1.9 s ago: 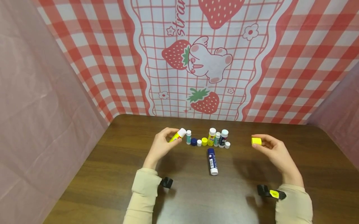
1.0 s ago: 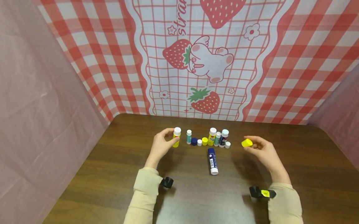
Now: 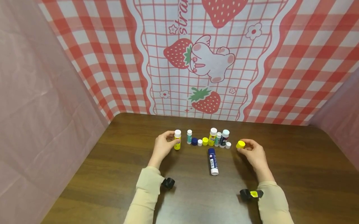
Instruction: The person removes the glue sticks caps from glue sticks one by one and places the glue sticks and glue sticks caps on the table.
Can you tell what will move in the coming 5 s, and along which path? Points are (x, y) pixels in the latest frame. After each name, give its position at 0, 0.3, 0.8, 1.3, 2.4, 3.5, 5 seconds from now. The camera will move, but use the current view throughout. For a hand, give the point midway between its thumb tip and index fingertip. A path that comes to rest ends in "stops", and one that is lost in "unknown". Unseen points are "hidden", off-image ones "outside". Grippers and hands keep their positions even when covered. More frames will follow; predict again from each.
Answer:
yellow glue stick: (177, 140) (178, 137) (180, 136) (182, 136) stops
left hand: (182, 135) (182, 133) (184, 133) (185, 132) (186, 132) (183, 132) (217, 163)
right hand: (242, 144) (240, 143) (239, 144) (238, 144) (237, 145) (238, 143) (222, 150)

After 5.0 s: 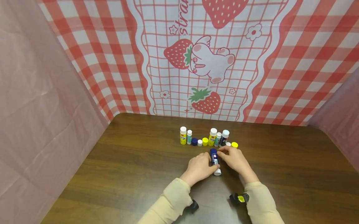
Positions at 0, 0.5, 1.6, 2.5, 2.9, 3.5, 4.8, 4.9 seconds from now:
navy blue glue stick: (216, 164) (220, 164) (215, 165) (206, 159) (206, 159) (206, 154) (176, 132) (173, 130)
navy blue glue stick cap: (213, 152) (216, 151) (218, 158) (216, 156) (215, 156) (216, 153) (260, 136) (253, 136)
left hand: (217, 163) (221, 166) (218, 166) (209, 159) (211, 158) (211, 154) unknown
right hand: (222, 150) (221, 148) (222, 151) (216, 155) (215, 156) (216, 153) (255, 136) (252, 136)

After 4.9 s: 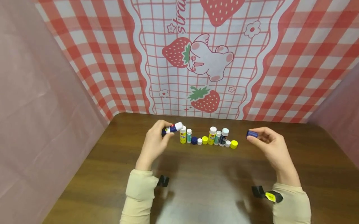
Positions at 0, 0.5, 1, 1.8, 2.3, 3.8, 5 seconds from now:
navy blue glue stick cap: (252, 134) (239, 137) (237, 136) (239, 138) (247, 141) (241, 145) (241, 145)
left hand: (176, 129) (183, 132) (178, 127) (174, 130) (176, 133) (178, 131) (179, 130)
right hand: (251, 135) (239, 137) (237, 136) (241, 136) (249, 139) (243, 143) (243, 143)

